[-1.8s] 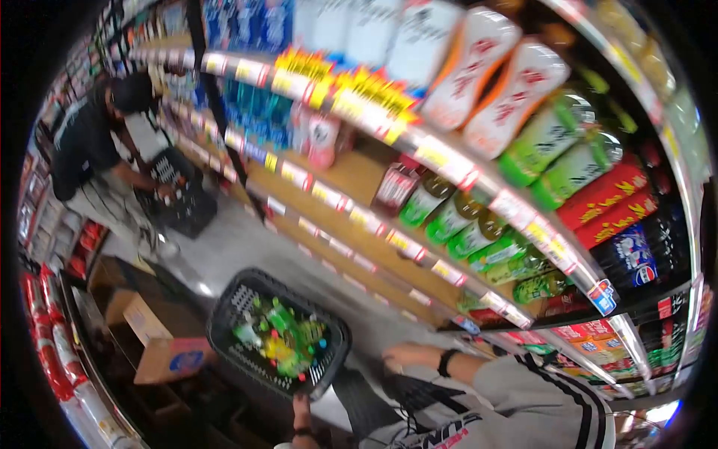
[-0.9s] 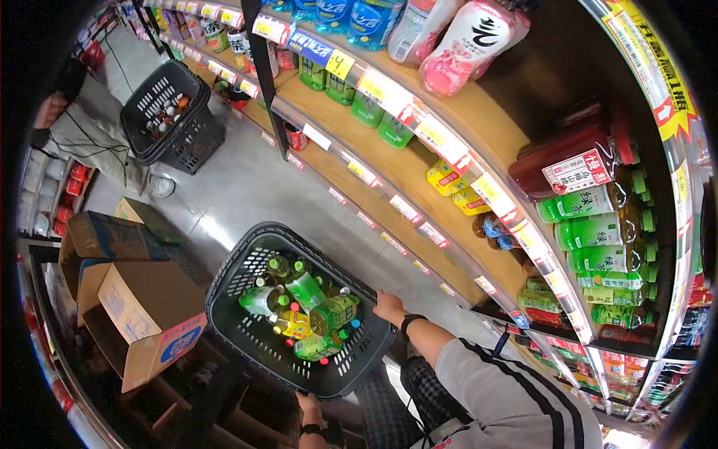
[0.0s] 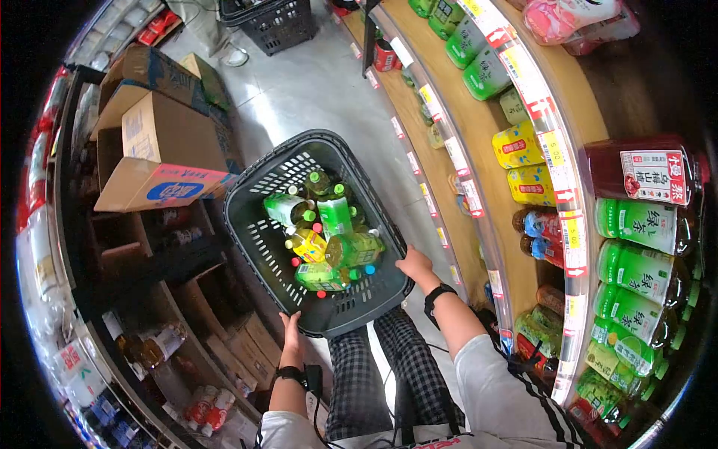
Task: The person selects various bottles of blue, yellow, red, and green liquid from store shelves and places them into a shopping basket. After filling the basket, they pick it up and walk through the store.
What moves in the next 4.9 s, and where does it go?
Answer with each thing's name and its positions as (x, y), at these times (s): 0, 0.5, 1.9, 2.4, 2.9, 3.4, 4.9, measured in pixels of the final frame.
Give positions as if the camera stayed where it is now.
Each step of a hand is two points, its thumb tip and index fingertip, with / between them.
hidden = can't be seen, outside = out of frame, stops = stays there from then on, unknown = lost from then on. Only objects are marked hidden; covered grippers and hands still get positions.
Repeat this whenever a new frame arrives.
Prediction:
black shopping basket: (317, 233) (325, 246) (332, 270) stops
green patterned tea bottle: (606, 395) (606, 395) (606, 395) (593, 404) (580, 411) (562, 414) (338, 252)
left hand: (300, 313)/(283, 313) (315, 324)/(293, 325) outside/(544, 431) (601, 419)/(623, 395) (581, 437)/(579, 434) outside/(565, 426) (314, 388)/(312, 369)
right hand: (398, 264)/(409, 247) (402, 267)/(419, 259) outside/(554, 444) (610, 439)/(621, 427) outside outside (425, 404)/(429, 394)

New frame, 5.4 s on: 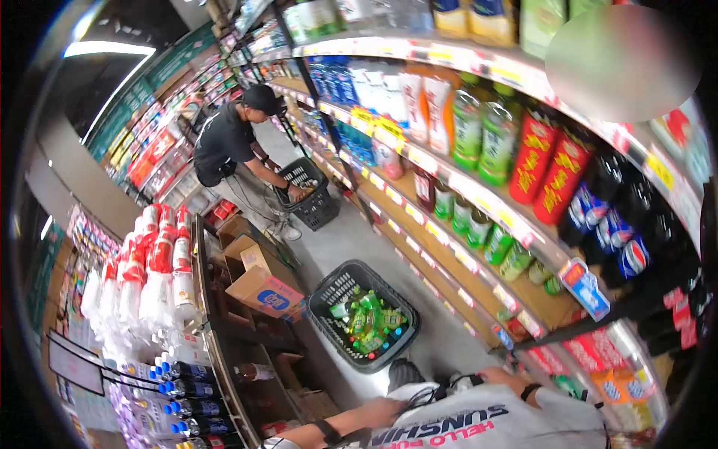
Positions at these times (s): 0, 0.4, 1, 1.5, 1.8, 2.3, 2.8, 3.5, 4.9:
pale yellow-green drink bottle: (516, 263) (516, 263) (516, 263) (516, 263) (516, 263) (516, 263) (516, 263) (510, 264) (419, 343)
left hand: (397, 416)/(408, 403) (408, 418)/(417, 408) (410, 414)/(407, 408) (412, 411)/(404, 404) (414, 395)/(406, 388) (408, 380)/(405, 377) (415, 389)/(414, 380) (520, 262)/(508, 246) (419, 334)/(424, 330)
right hand: (479, 378)/(476, 375) (482, 366)/(483, 368) (488, 376)/(492, 373) (463, 373)/(462, 370) (437, 381)/(434, 377) (429, 366)/(426, 361) (440, 372)/(431, 369) (521, 263)/(534, 252) (421, 350)/(419, 342)

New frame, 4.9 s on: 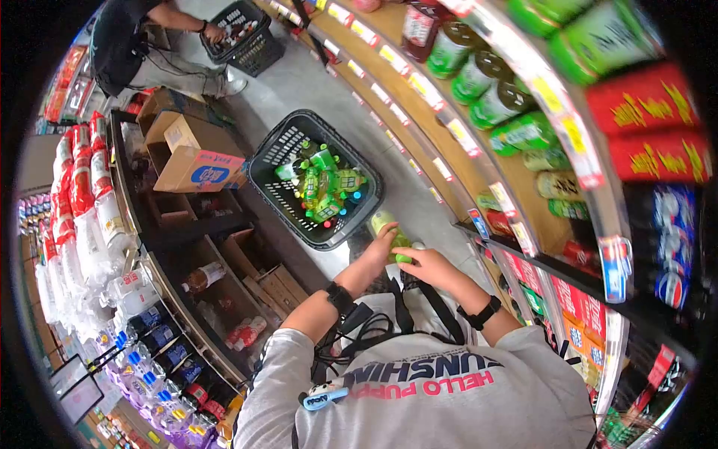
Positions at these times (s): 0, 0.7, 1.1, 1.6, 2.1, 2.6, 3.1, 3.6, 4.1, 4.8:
pale yellow-green drink bottle: (390, 235) (306, 154) (303, 147) stops
bright green drink bottle: (523, 135) (523, 135) (523, 135) (523, 135) (523, 135) (526, 163) (532, 163) (531, 236) (424, 244) (290, 155)
left hand: (394, 231)/(398, 224) (299, 162)/(299, 162) (293, 186)/(299, 187) (302, 206)/(306, 206) (400, 176)/(399, 178) (547, 161)/(564, 132) (535, 163)/(527, 157) (541, 230)/(544, 220) (423, 219)/(436, 229) (294, 166)/(295, 169)
right hand: (401, 268)/(397, 254) (300, 161)/(301, 156) (305, 167)/(305, 157) (360, 211)/(363, 211) (491, 229)/(488, 229) (557, 160)/(564, 149) (540, 199)/(552, 190) (522, 282)/(539, 268) (431, 256)/(423, 245) (292, 172)/(293, 169)

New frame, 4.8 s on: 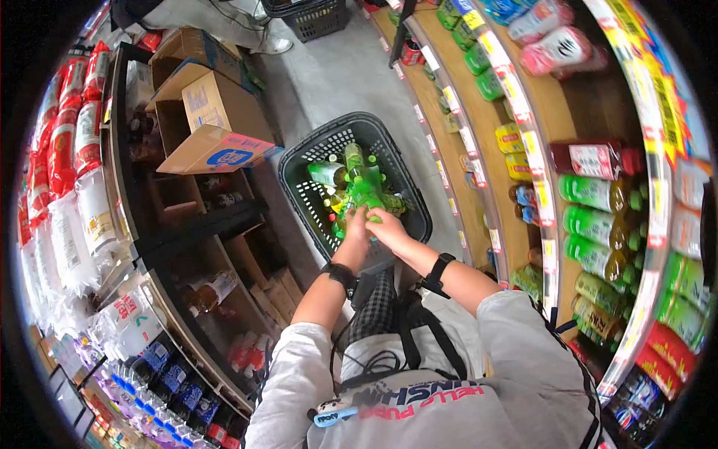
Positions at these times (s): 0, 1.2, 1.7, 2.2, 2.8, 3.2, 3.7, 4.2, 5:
bright green drink bottle: (366, 195) (346, 170) hidden hidden hidden hidden hidden hidden hidden
left hand: (364, 206)/(358, 204) (342, 257)/(343, 251) (449, 343)/(448, 326) (472, 412)/(482, 392) (499, 411)/(512, 394) (502, 397)/(513, 378) (503, 379)/(517, 362) (489, 371)/(502, 353) (566, 332)/(575, 318)
right hand: (368, 223)/(368, 217) (444, 281)/(446, 281) (498, 332)/(494, 331) (549, 412)/(553, 403) unknown

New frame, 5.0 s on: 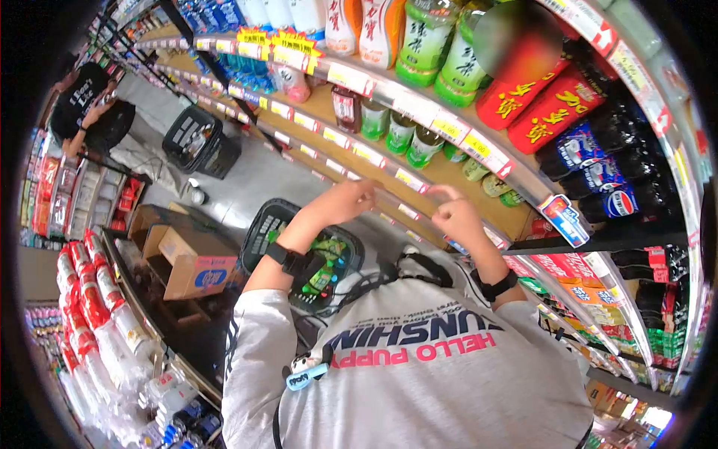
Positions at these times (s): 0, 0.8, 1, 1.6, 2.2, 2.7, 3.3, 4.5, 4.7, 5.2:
green tea bottle with green-white label: (424, 146) (424, 146) (424, 146) (425, 146) (426, 160) (435, 180) (407, 207) (285, 274) stops
left hand: (373, 202)/(379, 189) (307, 226)/(312, 214) (302, 186)/(306, 172) (426, 145)/(435, 154) (413, 145)/(428, 162) (433, 167)/(442, 174) (405, 194)/(412, 197) (282, 279)/(284, 284) (281, 284)/(284, 283) (290, 294)/(295, 292)
right hand: (437, 215)/(443, 219) (446, 187)/(454, 189) (464, 170)/(463, 180) (441, 143)/(444, 133) (431, 153)/(439, 136) (443, 199)/(443, 185) (415, 227)/(406, 214) (284, 281)/(285, 279) (282, 283)/(282, 280) (288, 291)/(290, 283)

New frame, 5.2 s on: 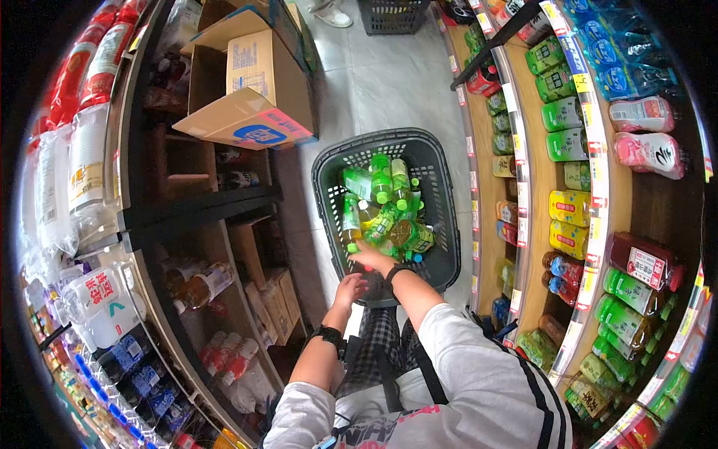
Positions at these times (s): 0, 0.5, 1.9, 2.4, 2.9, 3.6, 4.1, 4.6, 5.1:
green tea bottle with green-white label: (627, 322) (627, 322) (627, 322) (627, 322) (627, 322) (617, 336) (590, 390) (486, 377) (433, 319)
left hand: (356, 276)/(361, 274) (378, 284)/(381, 281) (553, 414)/(553, 409) (563, 394)/(562, 388) (576, 361)/(576, 356) (630, 353)/(627, 342) (596, 413)/(607, 386) (500, 388)/(496, 365) (434, 319)/(438, 313)
right hand: (350, 256)/(356, 243) (431, 303)/(431, 301) (522, 409)/(523, 402) (533, 406)/(535, 395) (568, 391)/(574, 380) (626, 378)/(634, 375) (572, 441)/(583, 437) (495, 427)/(500, 413) (445, 344)/(442, 334)

